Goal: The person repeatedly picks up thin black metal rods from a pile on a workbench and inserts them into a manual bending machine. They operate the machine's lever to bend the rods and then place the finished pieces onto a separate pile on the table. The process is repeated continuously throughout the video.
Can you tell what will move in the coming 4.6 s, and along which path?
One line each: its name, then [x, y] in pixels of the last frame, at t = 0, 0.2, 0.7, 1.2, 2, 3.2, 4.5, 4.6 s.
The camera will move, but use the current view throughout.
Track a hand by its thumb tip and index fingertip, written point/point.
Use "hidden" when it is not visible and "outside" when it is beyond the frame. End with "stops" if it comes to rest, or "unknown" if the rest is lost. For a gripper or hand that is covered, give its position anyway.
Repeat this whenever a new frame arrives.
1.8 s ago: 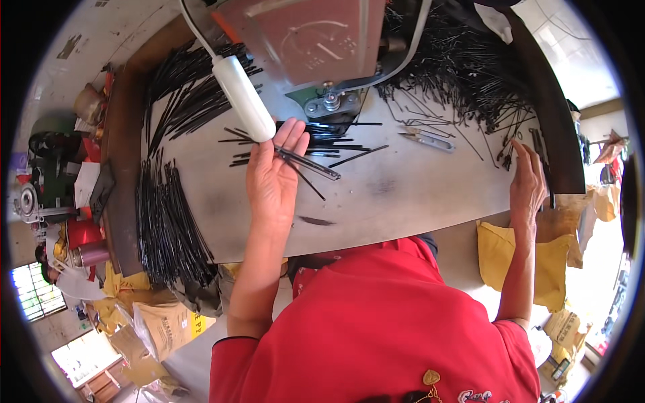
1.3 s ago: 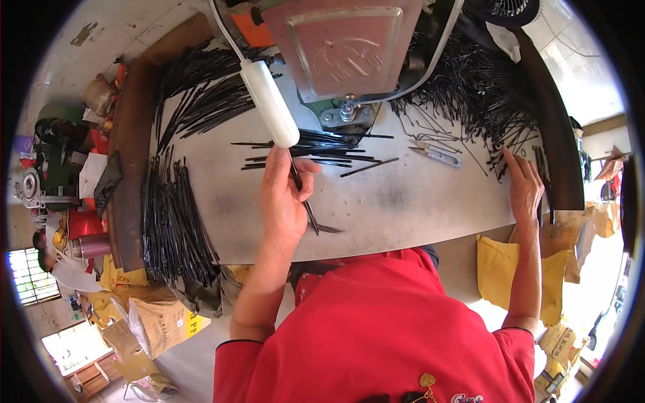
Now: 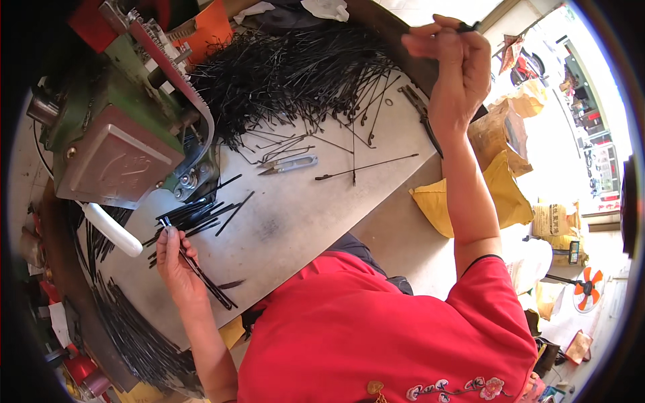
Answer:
folded black umbrella rib assembly: [200, 270] [199, 271] [203, 265] [193, 248] [199, 240] [200, 239] [218, 234] [218, 234]
long thin black wire rod: [459, 29] [415, 116] [378, 151] [256, 230] [246, 222] [250, 217] [257, 214] [257, 214]
left hand: [169, 231]/[170, 226] [169, 234]/[168, 231] [183, 228]/[181, 221] [178, 207]/[181, 192] [191, 189]/[189, 180] [190, 187]/[189, 178] [203, 191]/[198, 198] [202, 190]/[197, 198]
right hand: [446, 37]/[438, 26] [388, 108]/[382, 100] [354, 146]/[351, 142] [205, 193]/[214, 199] [202, 181]/[205, 185] [197, 180]/[201, 187] [214, 189]/[214, 197] [214, 189]/[213, 197]

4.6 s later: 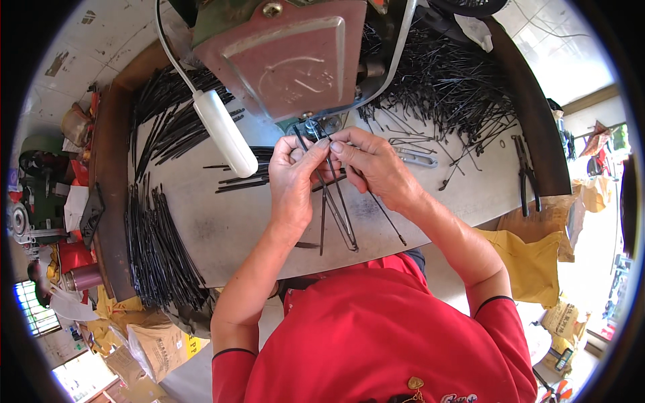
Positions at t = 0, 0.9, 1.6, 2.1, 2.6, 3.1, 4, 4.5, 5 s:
folded black umbrella rib assembly: [330, 191] [322, 187] [201, 261] [195, 245] stops
short black metal strut: [337, 179] [337, 179] [337, 179] [345, 181] [314, 194] [286, 157] [300, 150] [302, 150] [304, 146]
short thin hooked wire: hidden hidden hidden [405, 124] [413, 122] [356, 210] [325, 140] stops
left hand: [324, 142]/[311, 147] [317, 131]/[304, 135] [209, 207]/[200, 189] [342, 186]/[342, 180] [317, 199]/[325, 190] [289, 159]/[294, 145] [303, 139]/[302, 126] [304, 139]/[306, 127] [307, 137]/[307, 125]
right hand: [338, 147]/[330, 153] [330, 138]/[322, 147] [422, 131]/[427, 129] [421, 127]/[422, 124] [426, 126]/[423, 121] [370, 205]/[372, 206] [335, 148]/[337, 141] stops

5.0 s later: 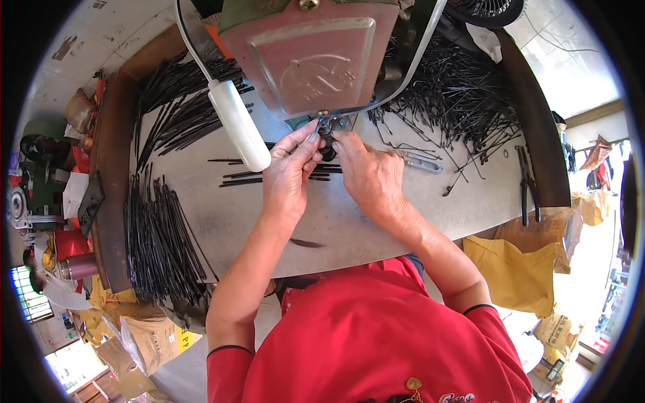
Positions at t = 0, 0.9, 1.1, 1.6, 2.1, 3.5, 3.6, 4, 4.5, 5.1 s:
short black metal strut: [310, 146] [312, 135] [322, 131] [352, 156] [397, 169] [363, 187] [362, 188] [362, 186] [364, 186] [367, 184]
short thin hooked wire: [334, 139] [335, 137] [341, 137] [354, 156] [393, 159] [345, 194] [344, 195] [345, 192] [347, 192] [352, 189]
long black metal rib: hidden hidden hidden hidden hidden [213, 135] [212, 137] [205, 136] [211, 162] [276, 195]
left hand: [316, 137]/[316, 125] [311, 138]/[314, 126] [317, 134]/[317, 125] [335, 155]/[335, 150] [204, 236]/[169, 220] [221, 129]/[224, 118] [222, 130]/[223, 120] [217, 125]/[217, 113] [236, 143]/[238, 121] [284, 189]/[285, 178]
right hand: [341, 151]/[342, 139] [342, 145]/[344, 140] [347, 146]/[345, 140] [370, 171]/[366, 146] [396, 166]/[396, 149] [364, 194]/[351, 189] [363, 194]/[351, 189] [363, 193]/[351, 187] [363, 192]/[353, 186] [365, 189]/[357, 184]

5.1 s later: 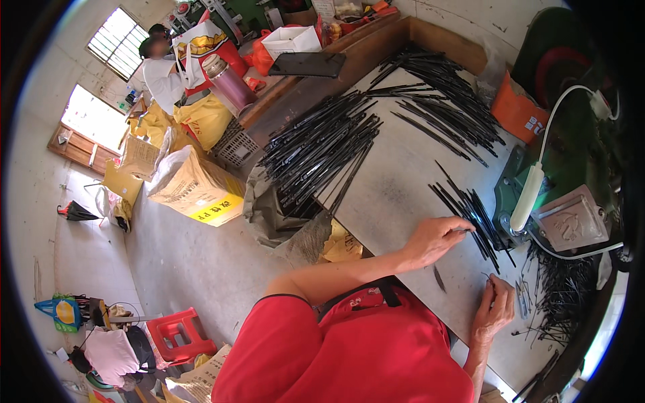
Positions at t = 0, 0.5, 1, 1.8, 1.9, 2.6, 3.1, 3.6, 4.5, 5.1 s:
short black metal strut: [492, 283] [493, 287] [502, 263] [504, 256] [503, 257] [509, 256] [505, 245] [503, 252] [525, 238] [523, 239]
long black metal rib: [453, 232] [455, 238] [467, 241] [474, 247] [474, 247] [468, 242] [478, 271] [486, 248] [506, 214] [506, 215]
left hand: [463, 235]/[468, 230] [464, 241]/[464, 234] [503, 223]/[503, 212] [508, 230]/[510, 221] [508, 230]/[510, 221] [508, 226]/[508, 218] [494, 259]/[493, 249] [478, 254]/[489, 237] [502, 210]/[499, 202] [502, 211]/[498, 204]
right hand: [492, 285]/[494, 278] [494, 286]/[496, 281] [512, 249]/[503, 248] [515, 243]/[509, 242] [515, 243]/[509, 241] [514, 242]/[509, 245] [509, 243]/[505, 241] [520, 252]/[511, 253] [537, 256]/[529, 247] [537, 255]/[527, 248]

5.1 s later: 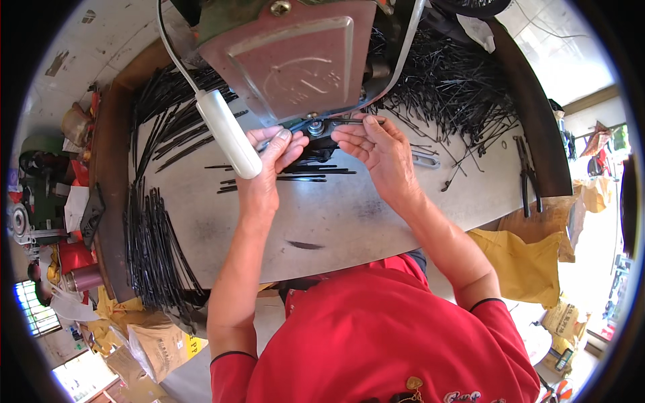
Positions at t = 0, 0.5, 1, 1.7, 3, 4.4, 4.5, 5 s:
long black metal rib: [294, 128] [297, 122] [256, 180] [304, 187] [302, 190] [331, 185] [328, 187] [210, 228]
long thin black wire rod: hidden hidden [455, 158] [363, 204] [355, 191] [374, 182] [373, 187] hidden
left hand: [285, 131]/[277, 130] [276, 129]/[261, 118] [224, 137]/[232, 133] [302, 135]/[300, 131] [310, 131]/[308, 127] [319, 132]/[306, 138] [316, 131]/[305, 138] [219, 192]/[209, 175]
right hand: [371, 112]/[355, 118] [362, 101]/[356, 103] [460, 158]/[455, 151] [334, 152]/[336, 150] [324, 125]/[318, 131] [330, 133]/[325, 142] [329, 131]/[324, 141] [380, 143]/[379, 139]

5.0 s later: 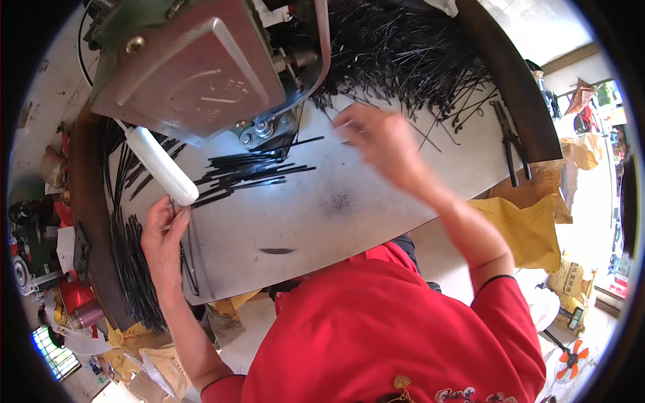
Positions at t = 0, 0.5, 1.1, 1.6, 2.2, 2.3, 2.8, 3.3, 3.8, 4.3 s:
long black metal rib: [185, 247] [165, 269] stops
short thin hooked wire: hidden [383, 120] [357, 176] [342, 172] [340, 171] [341, 171] [302, 149] [280, 136] stops
short black metal strut: hidden hidden [256, 189] [259, 186] [276, 207] [278, 206] [243, 164] [254, 152] stops
left hand: [186, 211]/[175, 195] [262, 199]/[261, 187] [274, 189]/[273, 178] [274, 184]/[272, 179] [265, 196]/[265, 183] [270, 202]/[271, 190] [251, 160]/[247, 145] [259, 145]/[258, 126] stops
right hand: [340, 132]/[338, 128] [389, 116]/[387, 110] [379, 171]/[378, 163] [359, 176]/[352, 167] [350, 179]/[346, 170] [350, 180]/[345, 171] [309, 157]/[307, 148] [295, 149]/[292, 135] stops

